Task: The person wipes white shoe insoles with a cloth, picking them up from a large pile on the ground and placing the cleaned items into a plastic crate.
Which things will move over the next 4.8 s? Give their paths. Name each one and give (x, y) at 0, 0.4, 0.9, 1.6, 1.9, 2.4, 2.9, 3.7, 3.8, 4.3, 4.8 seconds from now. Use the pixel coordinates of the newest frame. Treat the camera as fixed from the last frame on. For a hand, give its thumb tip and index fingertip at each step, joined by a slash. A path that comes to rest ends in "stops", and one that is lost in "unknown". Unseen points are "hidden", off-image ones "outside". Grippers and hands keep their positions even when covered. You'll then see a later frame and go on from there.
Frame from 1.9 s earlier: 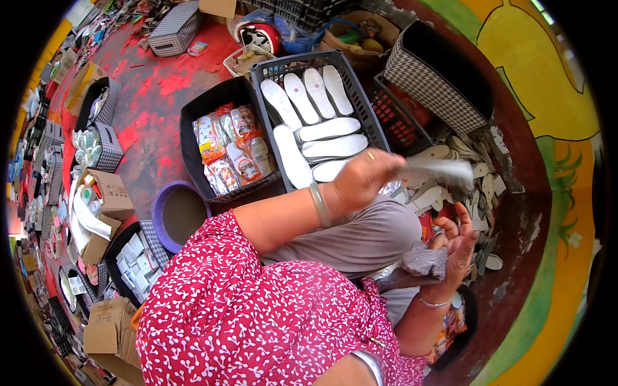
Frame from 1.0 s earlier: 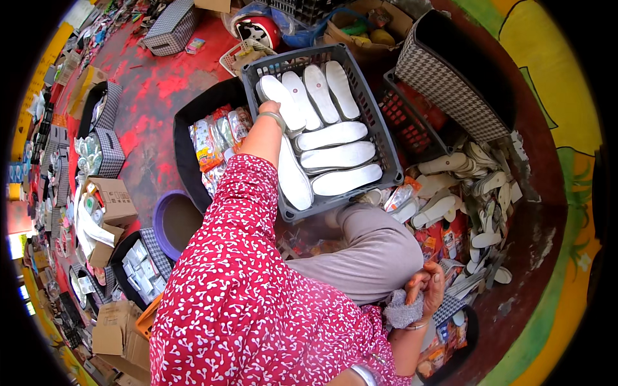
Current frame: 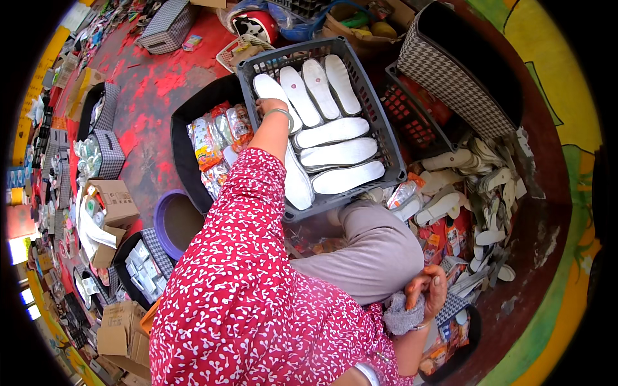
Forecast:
gray wiping cloth: (403, 315) (404, 314) (421, 323) (474, 288) (481, 294) (481, 314) (481, 312) (474, 303) (474, 306) (475, 305) (477, 297)
stack of white insoles: hidden hidden hidden (427, 239) (427, 239) (418, 218) (415, 212) (418, 207) (415, 208) (415, 213) (420, 216)
stack of green-backed insoles: hidden hidden hidden hidden hidden hidden hidden (395, 216) (393, 217) (402, 212) (409, 210)
left hand: (267, 103)/(259, 101) (295, 125)/(271, 95) (295, 127)/(274, 93) (468, 168)/(460, 158) (446, 215)/(444, 210) (399, 236)/(401, 210) (396, 225)/(397, 206) (406, 217)/(403, 201) (402, 218)/(398, 202) (407, 203)/(407, 200) (412, 198)/(412, 200)
right hand: (441, 279)/(425, 268) (440, 277)/(426, 267) (449, 283)/(431, 274) (507, 275)/(504, 266) (512, 285)/(510, 276) (510, 303)/(510, 292) (508, 297)/(508, 286) (504, 289)/(501, 281) (504, 290)/(501, 282) (504, 288)/(502, 279) (507, 283)/(502, 275)

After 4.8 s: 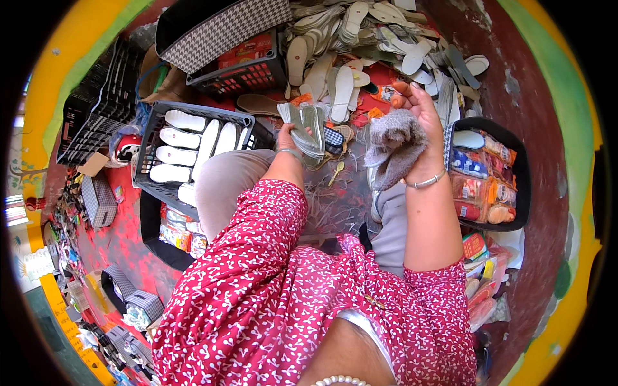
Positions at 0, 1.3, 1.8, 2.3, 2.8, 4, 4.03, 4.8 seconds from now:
gray wiping cloth: (394, 145) (398, 133) (425, 136) (362, 150) (358, 155) hidden hidden (360, 105)
stack of white insoles: (300, 131) (340, 138) (333, 92) (267, 50) (302, 68) (175, 106) (166, 111) (141, 97)
stack of green-backed insoles: (314, 127) hidden (303, 145) stops
single white insole: hidden hidden hidden hidden hidden (313, 136) (313, 141) (300, 144)
left hand: (291, 123)/(301, 121) (347, 146)/(369, 140) (279, 61)/(342, 63) (316, 60)/(313, 36) (330, 74)/(334, 75) (242, 45)/(252, 43) (240, 45)/(251, 43) (230, 40)/(274, 36)
right hand: (417, 86)/(398, 87) (395, 87)/(388, 69) (431, 85)/(426, 86) (369, 94)/(354, 102) (339, 121)/(340, 102) (348, 132)/(345, 131) (347, 131)/(345, 131) (352, 70)/(348, 78)

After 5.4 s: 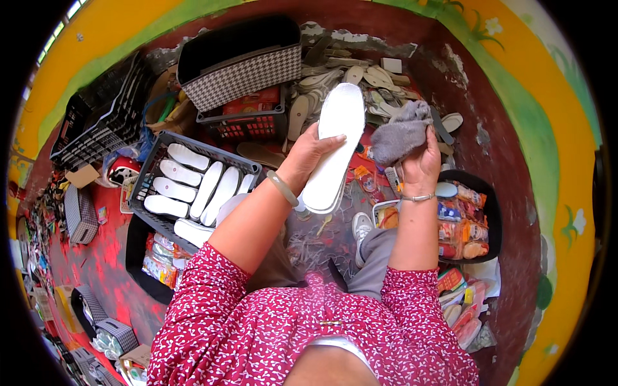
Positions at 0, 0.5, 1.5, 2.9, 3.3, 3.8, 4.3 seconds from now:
gray wiping cloth: (399, 135) (389, 110) (317, 148) (402, 143) (380, 128) (387, 184) (383, 189)
stack of white insoles: (334, 147) (354, 163) (300, 126) (364, 127) (357, 134) (361, 125) (362, 155)
left hand: (345, 135)/(342, 126) (364, 147)/(370, 149) (295, 104)/(312, 107) (345, 147)/(358, 119) (357, 161)/(365, 135) (341, 144)/(353, 120) (366, 160)/(360, 120)
right hand: (428, 126)/(425, 113) (396, 119)/(395, 99) (333, 166)/(320, 153) (415, 137)/(421, 114) (375, 152)/(363, 130) (395, 135)/(381, 136) (387, 137)/(378, 131)

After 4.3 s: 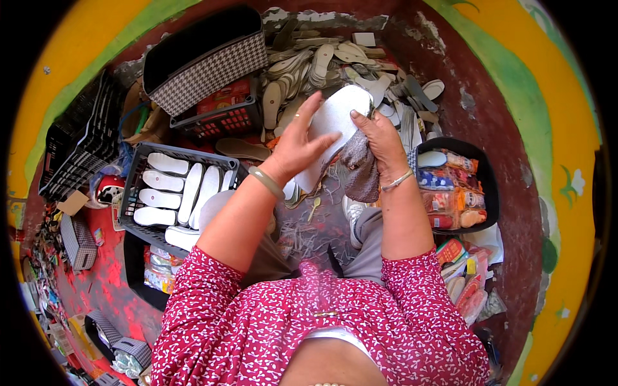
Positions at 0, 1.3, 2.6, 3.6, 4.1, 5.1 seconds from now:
gray wiping cloth: (359, 166) (359, 156) (371, 114) (301, 159) (330, 183) (368, 164)
stack of white insoles: (331, 133) (315, 143) (313, 143) (273, 117) (268, 113) (328, 129)
left hand: (335, 138)/(324, 97) (318, 122)/(321, 124) (307, 117)/(318, 118) (255, 98)/(267, 91) (248, 93)/(261, 87) (319, 131)/(320, 110)
right hand: (355, 110)/(345, 106) (363, 111)/(361, 117) (391, 101)/(388, 89) (311, 166)/(295, 161) (332, 159)/(317, 157) (361, 124)/(351, 110)

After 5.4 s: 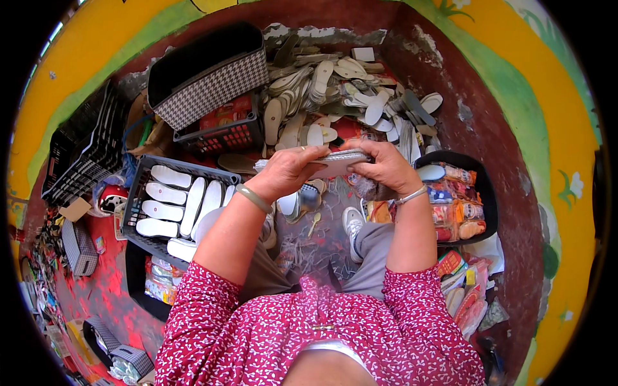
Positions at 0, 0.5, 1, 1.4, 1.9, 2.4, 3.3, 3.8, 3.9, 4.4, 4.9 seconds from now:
gray wiping cloth: (365, 184) (380, 175) (360, 178) (366, 183) (355, 181) (311, 194) (304, 155) (360, 126) (342, 131) (297, 165) (325, 135)
stack of white insoles: (323, 162) (322, 124) (310, 122) (302, 123) (296, 118) (273, 124) (304, 141) (327, 169) (322, 163) (295, 136) (311, 152)
left hand: (320, 167)/(324, 148) (264, 117)/(269, 108) (269, 115)/(260, 103) (257, 113)/(252, 101) (247, 111)/(245, 97) (270, 117)/(267, 106) (302, 128)/(313, 125) (330, 157)/(341, 150) (324, 149)/(334, 142) (293, 123)/(308, 121) (313, 134)/(322, 133)
right hand: (354, 166)/(347, 144) (380, 136)/(376, 128) (361, 131)/(357, 123) (361, 137)/(352, 126) (350, 141)/(344, 131) (311, 150)/(308, 144) (310, 169)/(303, 158) (361, 122)/(360, 112) (343, 134)/(341, 125) (312, 174)/(300, 168) (334, 141)/(330, 132)

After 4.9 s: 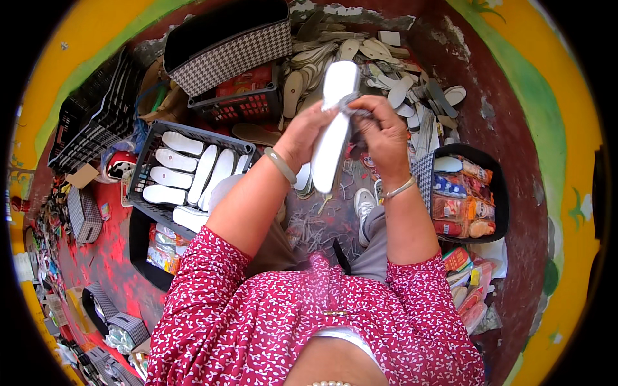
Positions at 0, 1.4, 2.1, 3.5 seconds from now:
gray wiping cloth: (351, 108) (381, 169) (367, 170) hidden
stack of white insoles: (334, 125) (328, 107) (310, 103) (282, 92)
left hand: (337, 107)/(347, 107) (317, 112)/(329, 104) (271, 74)/(289, 71) (269, 87)/(263, 78)
right hand: (360, 116)/(357, 105) (399, 102)/(365, 109) (352, 141)/(341, 130) (323, 141)/(325, 116)

